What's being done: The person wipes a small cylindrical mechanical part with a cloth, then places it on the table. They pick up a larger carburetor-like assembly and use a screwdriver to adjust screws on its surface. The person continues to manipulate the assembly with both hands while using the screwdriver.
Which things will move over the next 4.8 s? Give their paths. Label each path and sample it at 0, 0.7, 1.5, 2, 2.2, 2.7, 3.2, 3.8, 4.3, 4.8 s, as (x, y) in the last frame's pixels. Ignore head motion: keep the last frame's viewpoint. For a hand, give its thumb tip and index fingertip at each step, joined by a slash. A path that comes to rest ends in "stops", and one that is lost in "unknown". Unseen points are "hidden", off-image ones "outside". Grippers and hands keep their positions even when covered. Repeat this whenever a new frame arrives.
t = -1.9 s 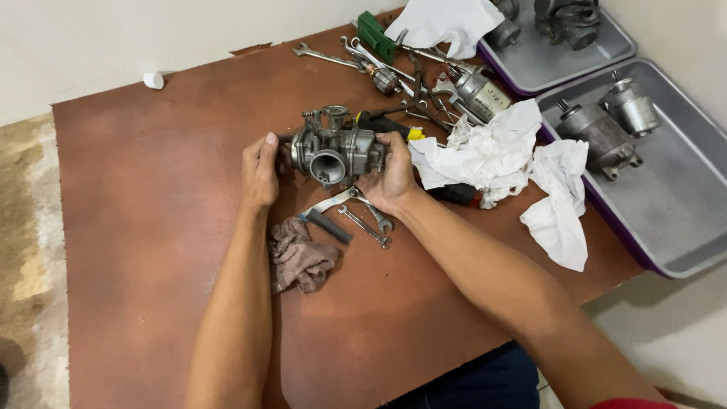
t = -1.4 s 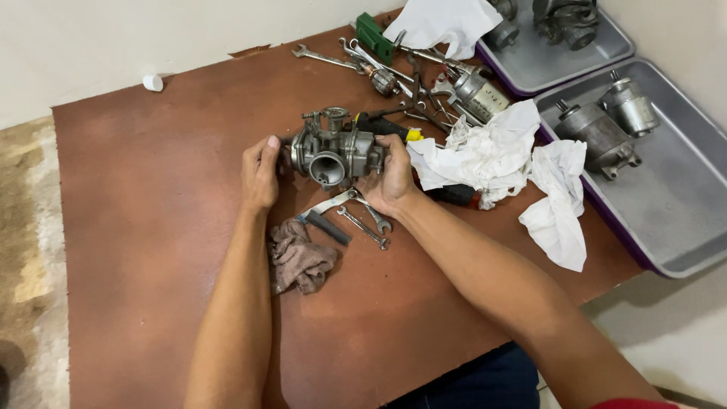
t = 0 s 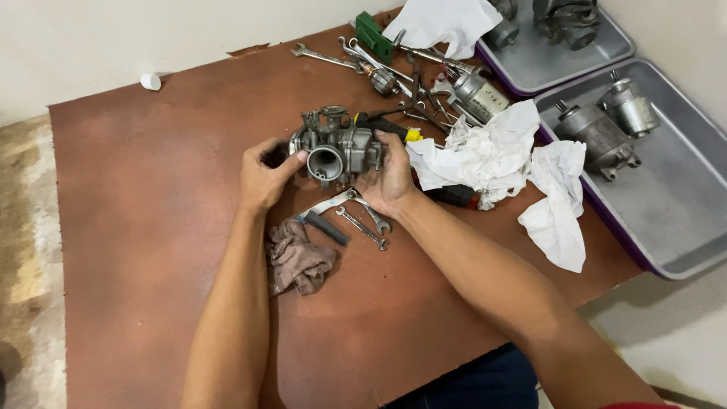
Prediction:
gray metal carburetor: (333, 148) (328, 145) (335, 148) (329, 149) (325, 151) (321, 153) (324, 149) (323, 151) (319, 157) (313, 161)
left hand: (303, 153)/(298, 151) (289, 141)/(291, 159) (286, 146)/(290, 163) (293, 151)/(293, 120) (287, 152)/(290, 120) (279, 157)/(288, 119) (285, 165)/(293, 110) (271, 145)/(297, 114) (292, 153)/(294, 119) (244, 138)/(290, 119)
right hand: (380, 130)/(352, 138) (379, 126)/(338, 140) (375, 132)/(348, 140) (340, 171)/(341, 119) (331, 179)/(346, 110) (321, 189)/(348, 122) (327, 181)/(352, 128) (333, 170)/(347, 139) (325, 189)/(341, 145) (319, 196)/(335, 153)

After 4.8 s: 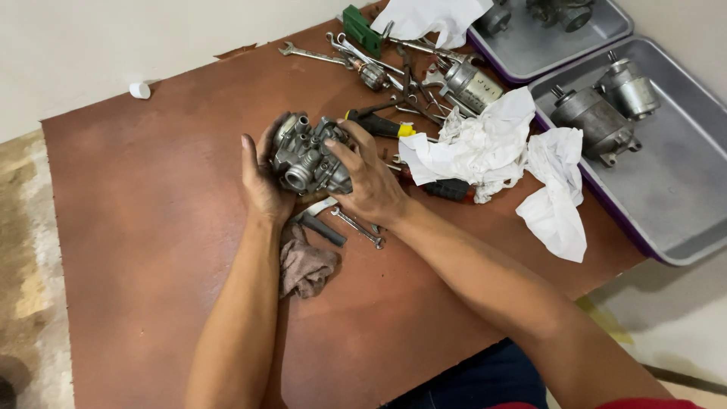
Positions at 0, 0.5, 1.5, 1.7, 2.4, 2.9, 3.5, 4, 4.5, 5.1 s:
gray metal carburetor: (310, 156) (306, 157) (265, 172) (259, 185) (261, 193) (266, 190) (270, 188) (270, 190) (264, 193) (261, 198)
small red screwdriver with clear handle: hidden hidden (359, 171) (359, 171) (359, 171) (359, 171) (352, 167) (349, 169) (349, 165) (340, 162)
left hand: (239, 136)/(285, 115) (247, 139)/(282, 117) (201, 140)/(237, 127) (196, 154)/(238, 140) (224, 168)/(237, 156) (225, 164)/(239, 153) (232, 164)/(245, 152) (232, 165)/(246, 153) (217, 167)/(242, 154) (201, 165)/(242, 156)
right hand: (319, 190)/(329, 146) (318, 197)/(326, 139) (288, 223)/(292, 145) (278, 235)/(285, 164) (287, 235)/(282, 175) (359, 149)/(364, 141) (375, 176)/(383, 159) (376, 180)/(385, 164) (373, 169)/(383, 158) (371, 157)/(376, 136)

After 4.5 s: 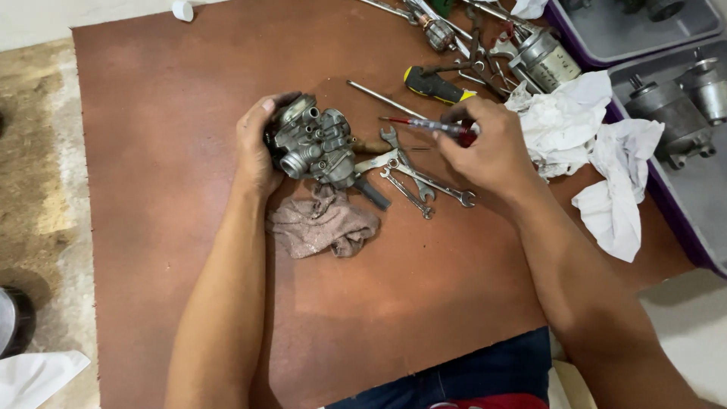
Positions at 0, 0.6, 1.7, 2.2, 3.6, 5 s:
small red screwdriver with clear handle: (429, 125) (432, 118) (378, 154) (366, 148) (368, 153) (369, 159)
left hand: (269, 104)/(294, 95) (255, 98)/(295, 98) (285, 111)/(299, 97) (288, 111)/(300, 98) stops
right hand: (437, 136)/(450, 125) (443, 122)/(455, 99) (407, 147)/(418, 131) (382, 140)/(400, 123) (372, 160)/(372, 142) (353, 158)/(371, 151)

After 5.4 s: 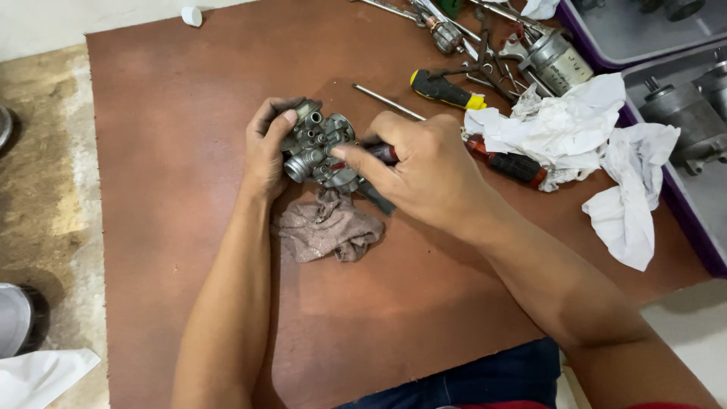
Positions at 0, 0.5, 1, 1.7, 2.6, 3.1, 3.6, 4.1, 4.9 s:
gray metal carburetor: (318, 145) (317, 146) (322, 149) (332, 145) (341, 137) (345, 149) stops
small red screwdriver with clear handle: (361, 157) (368, 163) (371, 157) (388, 137) (396, 147) (397, 158) (398, 158) (435, 151) (435, 157)
left hand: (292, 113)/(298, 105) (293, 114)/(298, 108) (297, 119)/(301, 113) (313, 106)/(315, 104) (345, 105)/(329, 104) (344, 130)/(331, 120) (344, 140)/(330, 123) (342, 142)/(329, 124) (343, 135)/(328, 122)
right hand: (340, 156)/(374, 152) (350, 169)/(374, 161) (355, 175)/(355, 136) (414, 140)/(407, 126) (411, 150)/(403, 138) (407, 168)/(404, 151) (408, 168)/(405, 152) (404, 170)/(396, 153) (394, 171)/(400, 166)

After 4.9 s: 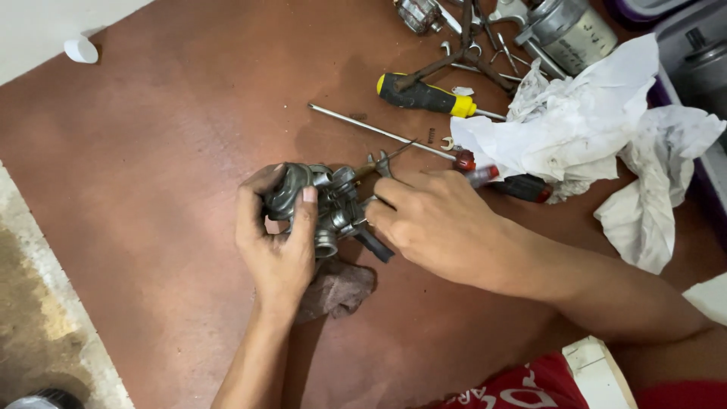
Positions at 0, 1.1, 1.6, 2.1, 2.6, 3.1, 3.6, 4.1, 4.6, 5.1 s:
right hand: (381, 224)/(387, 216) (381, 229)/(389, 222) (391, 227)/(379, 210) (405, 228)/(385, 209) (397, 228)/(388, 214) (385, 229)/(390, 217) stops

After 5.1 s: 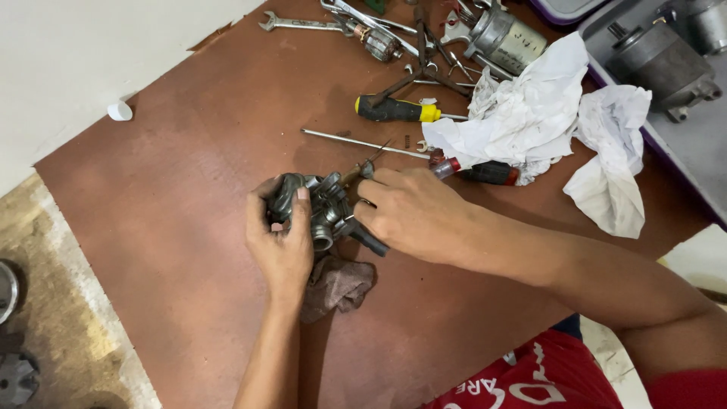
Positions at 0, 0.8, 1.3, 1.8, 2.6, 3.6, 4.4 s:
right hand: (378, 222)/(378, 214) (378, 223)/(369, 212) (372, 223)/(368, 213) (375, 222)/(363, 208) (376, 219)/(365, 207) (373, 220)/(370, 207) (375, 223)/(375, 213)

